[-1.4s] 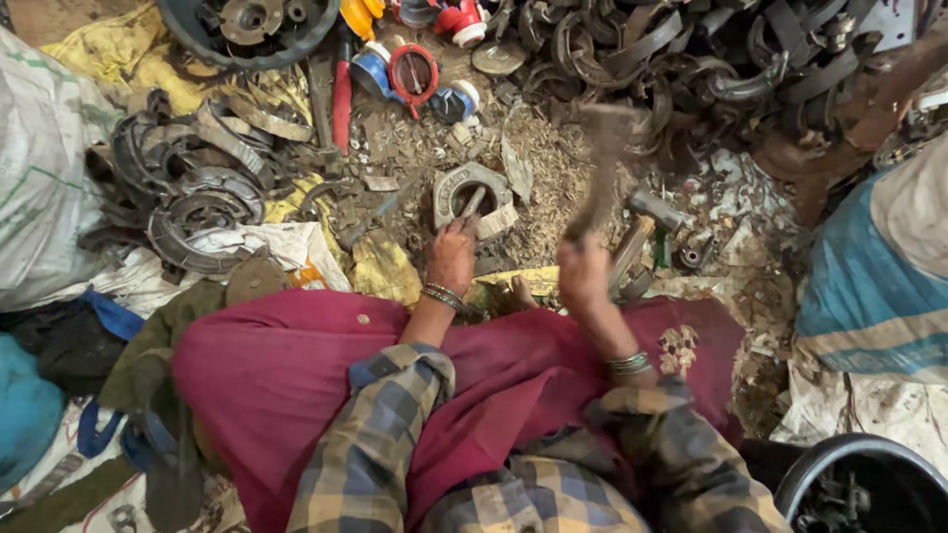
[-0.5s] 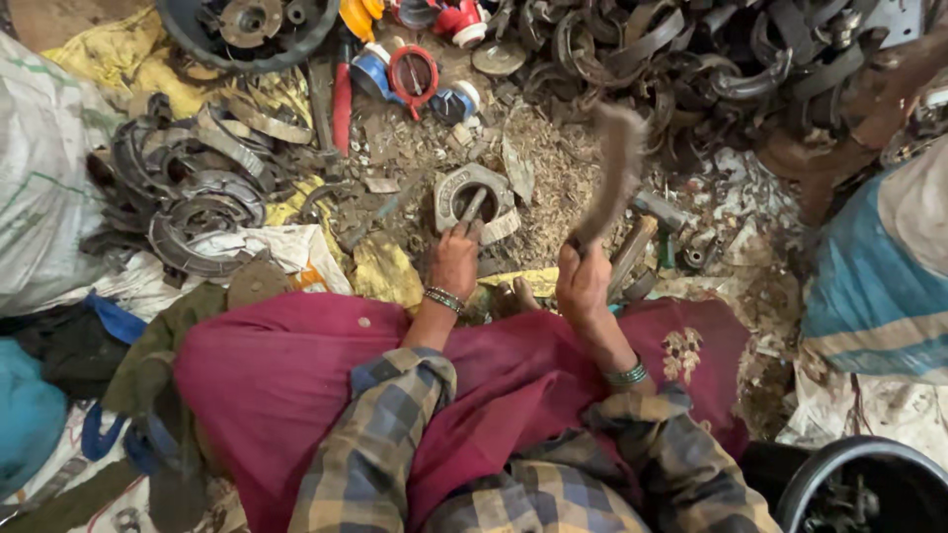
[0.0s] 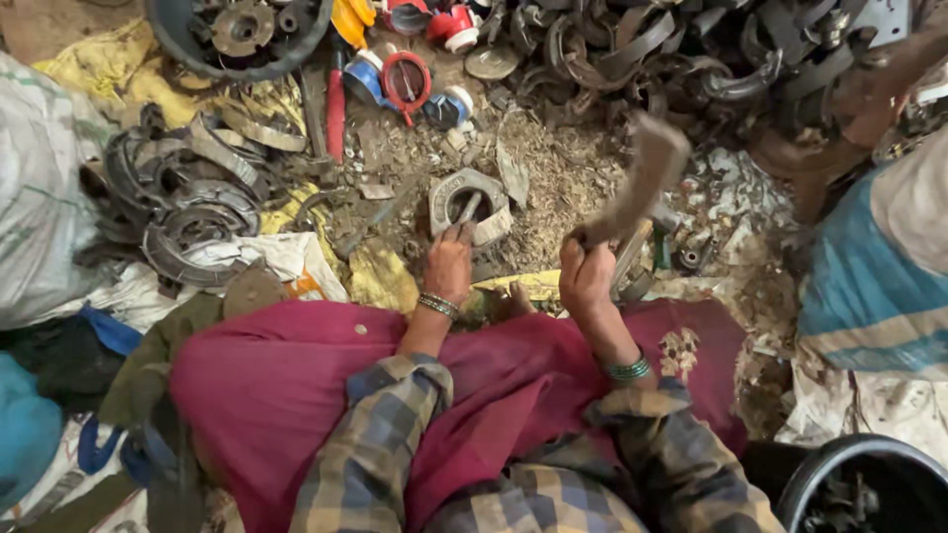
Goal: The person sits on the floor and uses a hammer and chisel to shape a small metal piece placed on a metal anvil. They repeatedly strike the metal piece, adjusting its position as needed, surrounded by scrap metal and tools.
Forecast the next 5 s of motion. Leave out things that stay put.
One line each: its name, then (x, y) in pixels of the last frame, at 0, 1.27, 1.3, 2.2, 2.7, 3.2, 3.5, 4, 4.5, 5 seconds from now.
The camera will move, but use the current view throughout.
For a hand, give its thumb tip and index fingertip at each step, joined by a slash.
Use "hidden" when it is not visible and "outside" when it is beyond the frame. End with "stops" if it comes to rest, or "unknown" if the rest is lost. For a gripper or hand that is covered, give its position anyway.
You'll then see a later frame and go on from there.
curved metal chopping blade: (637, 190) (519, 199) (519, 199) (578, 174) (564, 152) (597, 122) (514, 191) (506, 191) (530, 194) (524, 193)
brake shoe with pale lining: (490, 228) (472, 220) (471, 219) (486, 227) stops
left hand: (462, 245)/(466, 218) (478, 241)/(460, 220) (478, 240)/(459, 219) (474, 226)/(477, 225) (475, 228)/(477, 226) (479, 225)/(479, 222) (476, 217)/(479, 215) (475, 219)/(476, 216) (470, 217)/(472, 219) (465, 216)/(468, 219)
right hand: (566, 245)/(565, 244) (534, 266)/(544, 266) (533, 266)/(543, 266) (552, 257)/(554, 252) (552, 252)/(560, 248) (568, 236)/(571, 229) (536, 243)/(544, 240) (529, 249)/(541, 246) (543, 253)/(552, 251) (545, 256)/(557, 254)

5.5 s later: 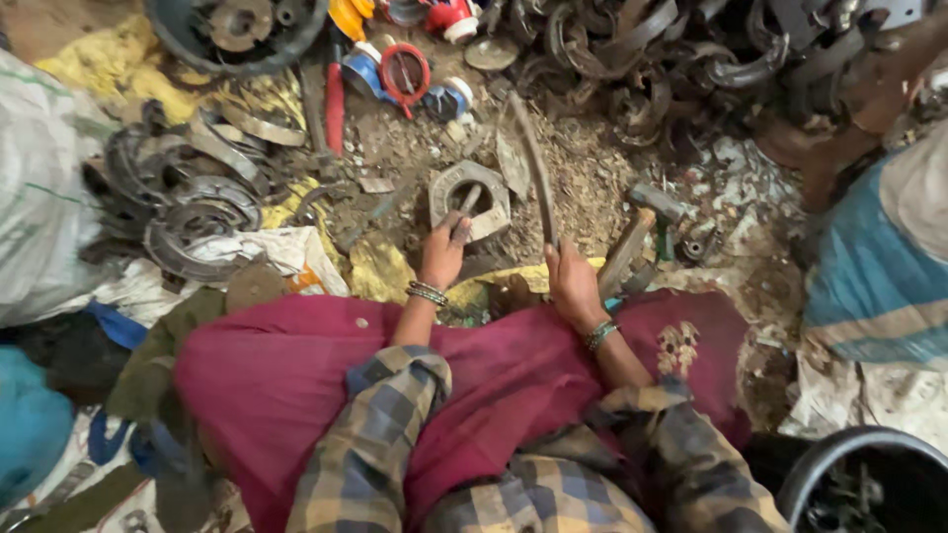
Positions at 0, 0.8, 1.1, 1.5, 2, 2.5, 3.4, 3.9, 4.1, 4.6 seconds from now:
curved metal chopping blade: (536, 175) (508, 196) (492, 202) (621, 190) (595, 190) (603, 185) (605, 181) (626, 197) (505, 183) (516, 197)
right hand: (549, 255)/(558, 256) (534, 262)/(546, 263) (525, 266)/(539, 265) (557, 250)/(554, 254) (553, 251)/(554, 247) (551, 246)/(557, 241) (553, 248)/(560, 243) (549, 250)/(551, 249) (530, 256)/(543, 241) (531, 253)/(544, 247)

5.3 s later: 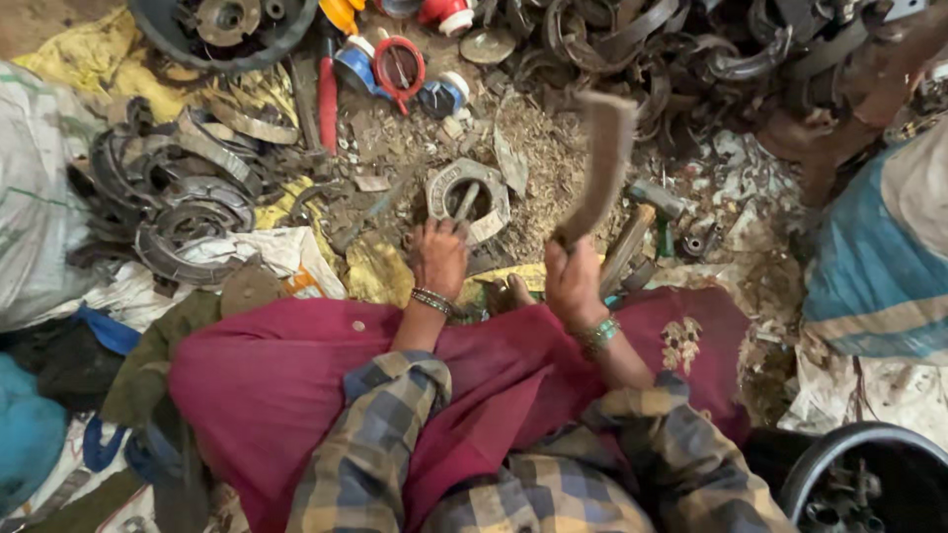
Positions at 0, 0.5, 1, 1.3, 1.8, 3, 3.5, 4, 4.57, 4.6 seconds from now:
curved metal chopping blade: (601, 170) (571, 167) (513, 196) (505, 181) (520, 172) (523, 211) (526, 207) (543, 213) (550, 202) (550, 200)
brake shoe with pale lining: (483, 228) (477, 237) (479, 239) (477, 236) (468, 244) (184, 237) hidden hidden hidden hidden
left hand: (462, 249)/(462, 229) (457, 255)/(454, 241) (463, 263)/(456, 248) (458, 257)/(455, 249) (450, 258)/(448, 248) (226, 216)/(189, 227) (275, 234)/(241, 232) (328, 268)/(312, 260) (384, 297)/(372, 279) (385, 298)/(373, 280)
right hand: (548, 247)/(555, 245) (542, 254)/(549, 248) (530, 270)/(540, 261) (535, 267)/(549, 263) (543, 262)/(555, 258) (545, 252)/(550, 252) (543, 257)/(548, 253) (552, 277)/(558, 273) stops

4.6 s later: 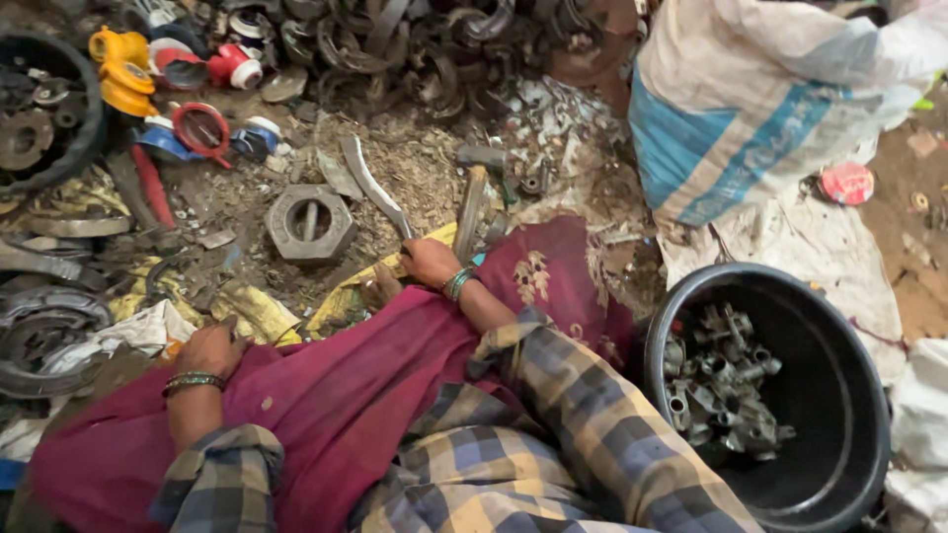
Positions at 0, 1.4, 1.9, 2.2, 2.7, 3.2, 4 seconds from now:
curved metal chopping blade: (375, 190) (339, 202) (333, 200) (331, 197) (329, 199) (327, 199) (335, 209)
dark curved metal piece: (163, 266) (163, 266) (163, 266) (76, 296) (88, 272) (101, 261) outside
left hand: (250, 339)/(233, 326) (201, 349)/(194, 354) (101, 306)/(99, 302) (99, 309)/(99, 308) (93, 266)/(87, 269) (74, 254)/(99, 275) outside
right hand: (401, 257)/(410, 256) (369, 259)/(373, 249) (356, 267)/(360, 256) (350, 271)/(354, 258) (351, 273)/(355, 259) (348, 274)/(351, 262) (356, 283)/(358, 272)

